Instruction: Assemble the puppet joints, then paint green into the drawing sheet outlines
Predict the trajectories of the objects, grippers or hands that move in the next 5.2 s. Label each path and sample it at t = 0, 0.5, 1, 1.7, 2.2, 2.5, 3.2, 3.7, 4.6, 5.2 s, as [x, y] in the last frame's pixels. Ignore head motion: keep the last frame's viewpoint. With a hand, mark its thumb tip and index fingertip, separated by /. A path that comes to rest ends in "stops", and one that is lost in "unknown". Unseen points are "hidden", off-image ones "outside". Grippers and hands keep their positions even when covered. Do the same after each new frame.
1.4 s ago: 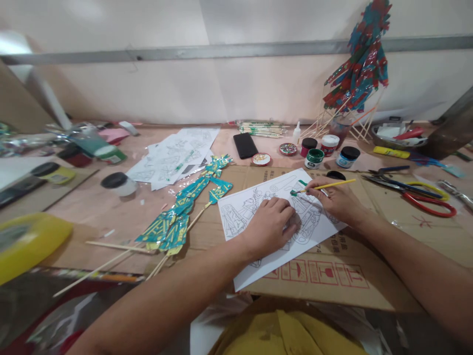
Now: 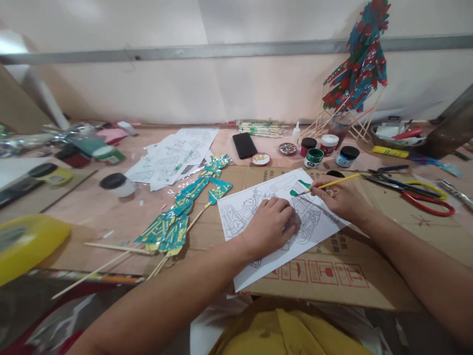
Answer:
yellow-handled paintbrush: [327, 184] [327, 185] [327, 184] [328, 184] [327, 184] [329, 182] [330, 181] [330, 181] [341, 172] [338, 175]
right hand: [312, 189]/[311, 195] [312, 190]/[311, 195] [312, 189]/[311, 194] [312, 188]/[311, 193] [313, 189]/[309, 193] [315, 187]/[311, 192] [316, 186]/[313, 191] [313, 184]/[312, 188] [323, 175]/[321, 179] [321, 177]/[319, 178]

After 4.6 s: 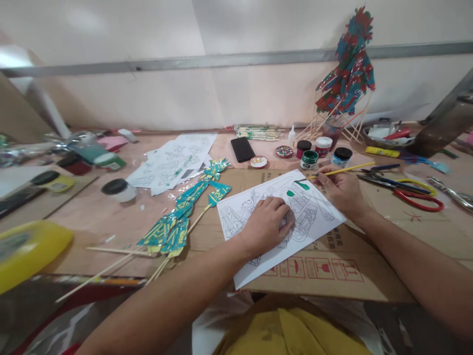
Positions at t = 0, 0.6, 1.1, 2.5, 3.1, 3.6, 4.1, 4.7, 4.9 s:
left hand: [292, 223]/[290, 217] [293, 224]/[290, 215] [293, 224]/[289, 215] [294, 223]/[289, 215] [294, 223]/[290, 215] [298, 227]/[293, 220] [281, 260]/[284, 255] [285, 184]/[281, 186] [280, 198]/[271, 190]

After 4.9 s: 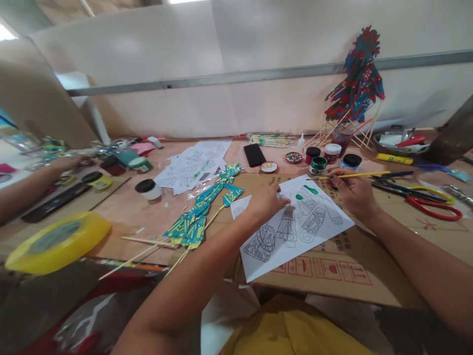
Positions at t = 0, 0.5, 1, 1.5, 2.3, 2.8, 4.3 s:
yellow-handled paintbrush: [347, 176] [362, 168] [337, 152] [335, 152] [347, 174] [344, 182] [345, 187]
right hand: [330, 178]/[327, 180] [342, 167]/[338, 169] [326, 155]/[325, 160] [327, 154]/[326, 159] [330, 174]/[329, 179] [326, 185]/[324, 191] [331, 191]/[328, 196]

